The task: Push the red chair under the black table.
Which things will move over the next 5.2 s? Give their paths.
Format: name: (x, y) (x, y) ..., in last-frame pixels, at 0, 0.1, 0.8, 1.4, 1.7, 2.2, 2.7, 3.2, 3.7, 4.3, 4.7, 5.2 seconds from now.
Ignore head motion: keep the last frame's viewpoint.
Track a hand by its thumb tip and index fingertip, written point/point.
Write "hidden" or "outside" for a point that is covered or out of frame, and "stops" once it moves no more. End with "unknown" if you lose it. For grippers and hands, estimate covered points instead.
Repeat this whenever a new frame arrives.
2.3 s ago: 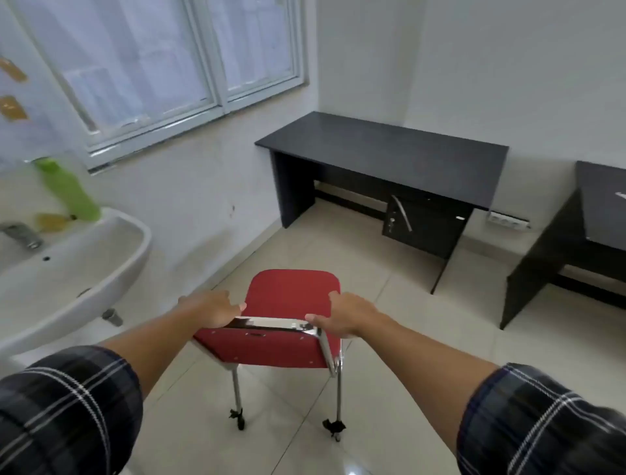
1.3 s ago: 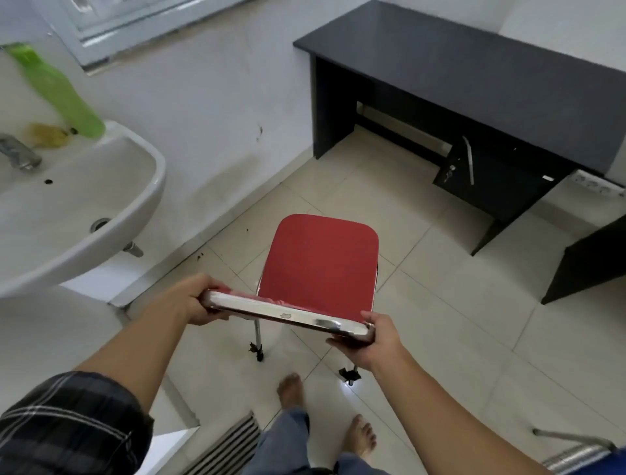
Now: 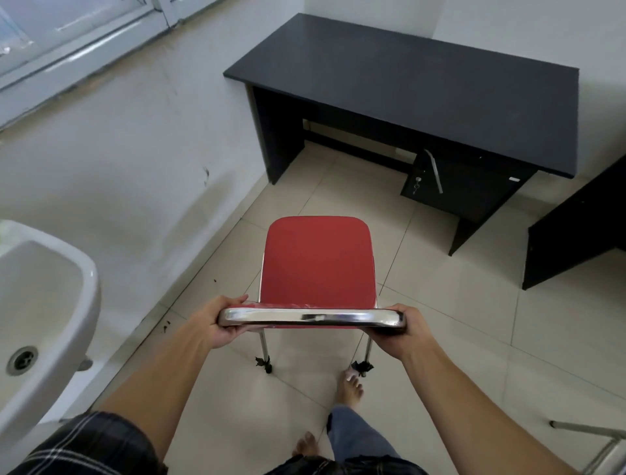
red padded chair with chrome frame: (317, 284) (321, 267) (333, 208) (332, 176) (322, 146) (320, 115) (328, 96) (310, 79) (294, 68) (287, 59) stops
left hand: (242, 311)/(250, 302) (248, 294)/(254, 286) (275, 235)/(276, 238) (275, 200)/(277, 197) (275, 158)/(273, 164) (274, 124)/(271, 134) (281, 108)/(281, 114) (273, 78)/(269, 92) (264, 60)/(261, 73) (265, 53)/(263, 64) (264, 51)/(264, 63) (259, 50)/(259, 65)
right hand: (381, 317)/(376, 307) (384, 298)/(379, 289) (384, 229)/(375, 228) (377, 200)/(370, 196) (365, 172)/(360, 172) (358, 142)/(355, 142) (359, 121)/(358, 125) (343, 102)/(343, 104) (325, 95)/(327, 99) (324, 85)/(325, 86) (322, 86)/(323, 92) (323, 86)/(320, 94)

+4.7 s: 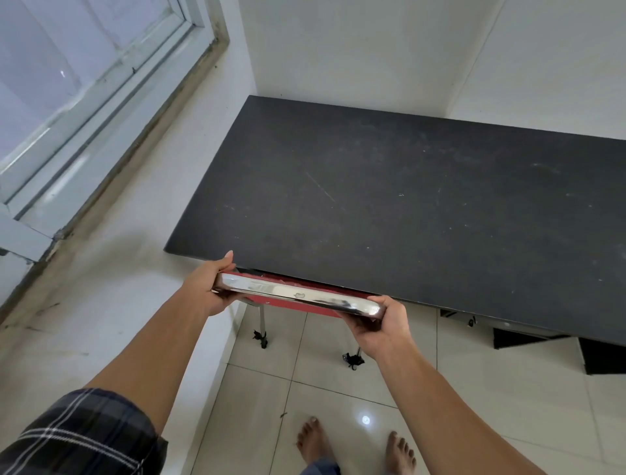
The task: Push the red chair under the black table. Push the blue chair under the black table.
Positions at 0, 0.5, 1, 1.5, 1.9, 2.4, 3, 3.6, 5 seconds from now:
red padded chair with chrome frame: (300, 299) (299, 307) (313, 325) (361, 362) stops
left hand: (239, 255)/(241, 266) (231, 256)/(234, 271) (264, 286)/(264, 294) outside/(515, 389) outside unknown
right hand: (360, 301)/(356, 295) (365, 306)/(356, 310) (388, 323)/(380, 329) outside outside unknown

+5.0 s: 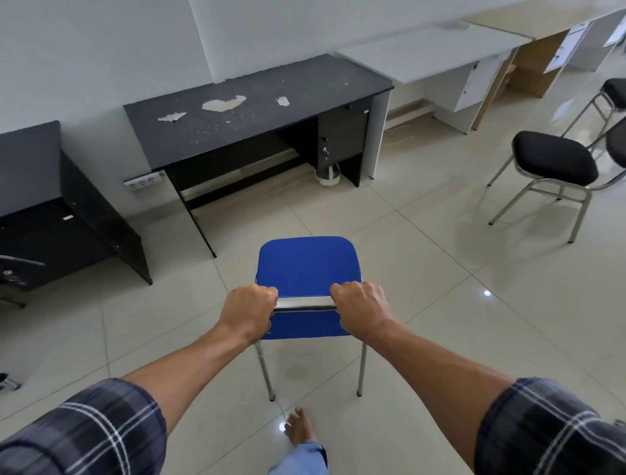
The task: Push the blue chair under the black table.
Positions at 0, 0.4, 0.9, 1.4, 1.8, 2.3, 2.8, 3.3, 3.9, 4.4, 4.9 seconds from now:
blue padded chair with chrome frame: (308, 284) (299, 254) (288, 221) (275, 189) (265, 175) (268, 175) (271, 173) (266, 165) (247, 158) (234, 147) (247, 141)
left hand: (256, 308)/(264, 308) (247, 267)/(256, 264) (256, 212)/(259, 211) (253, 179)/(257, 176) (250, 157)/(249, 155) (265, 160)/(263, 157) (247, 156)/(238, 163) (244, 150)/(241, 153) (217, 140)/(213, 146) (202, 126)/(199, 124) (222, 119)/(207, 123)
right hand: (353, 302)/(344, 302) (335, 255)/(328, 254) (321, 202)/(316, 201) (308, 160)/(303, 159) (296, 140)/(292, 140) (289, 157)/(299, 149) (305, 134)/(308, 146) (296, 130)/(298, 134) (270, 125)/(273, 130) (252, 113)/(256, 121) (266, 103)/(277, 120)

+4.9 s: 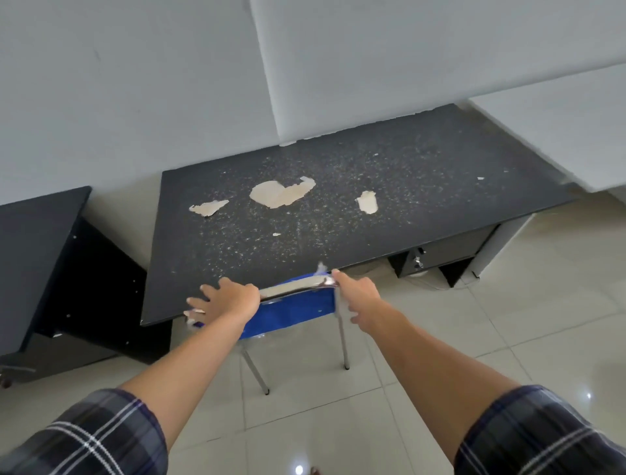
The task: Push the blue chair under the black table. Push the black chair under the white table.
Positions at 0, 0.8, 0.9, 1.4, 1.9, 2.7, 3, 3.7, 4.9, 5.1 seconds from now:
left hand: (246, 294)/(224, 288) outside outside outside outside outside outside outside outside outside
right hand: (331, 270)/(346, 287) outside outside outside unknown

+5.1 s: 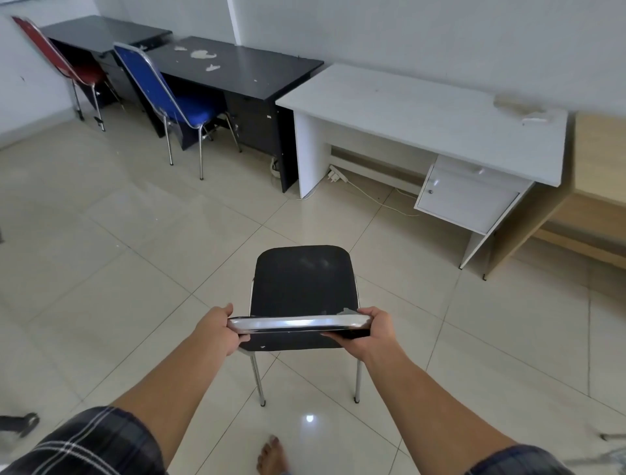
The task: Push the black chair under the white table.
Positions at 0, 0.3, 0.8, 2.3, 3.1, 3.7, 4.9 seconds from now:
black padded chair with chrome frame: (303, 299) (300, 291) (296, 268) (320, 171) (336, 140) (328, 122) (323, 102)
left hand: (239, 305)/(236, 311) (223, 290)/(224, 297) (220, 262)/(217, 261) (273, 146)/(274, 142) (299, 109)/(300, 112) (301, 95)/(304, 91) (301, 82)/(293, 96)
right hand: (350, 316)/(349, 315) (340, 303)/(341, 305) (322, 269)/(326, 273) (343, 154)/(345, 162) (356, 121)/(357, 128) (352, 109)/(351, 114) (350, 100)/(350, 104)

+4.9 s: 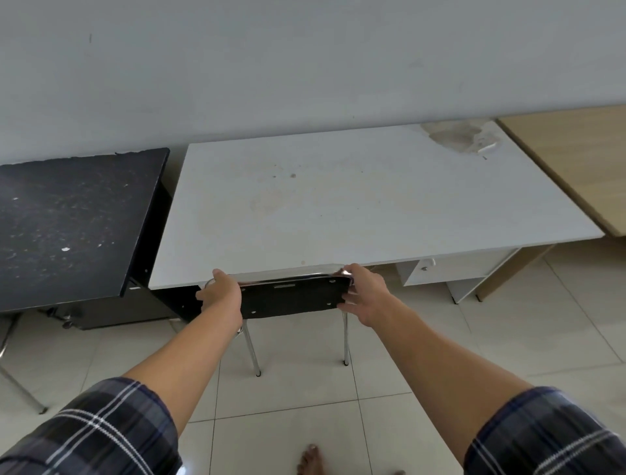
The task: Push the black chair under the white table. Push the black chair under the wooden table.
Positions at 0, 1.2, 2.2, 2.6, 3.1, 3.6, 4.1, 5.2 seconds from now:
black padded chair with chrome frame: (291, 296) (387, 408) hidden hidden hidden hidden hidden hidden
left hand: (211, 271)/(202, 294) outside unknown
right hand: (342, 272)/(343, 277) outside unknown

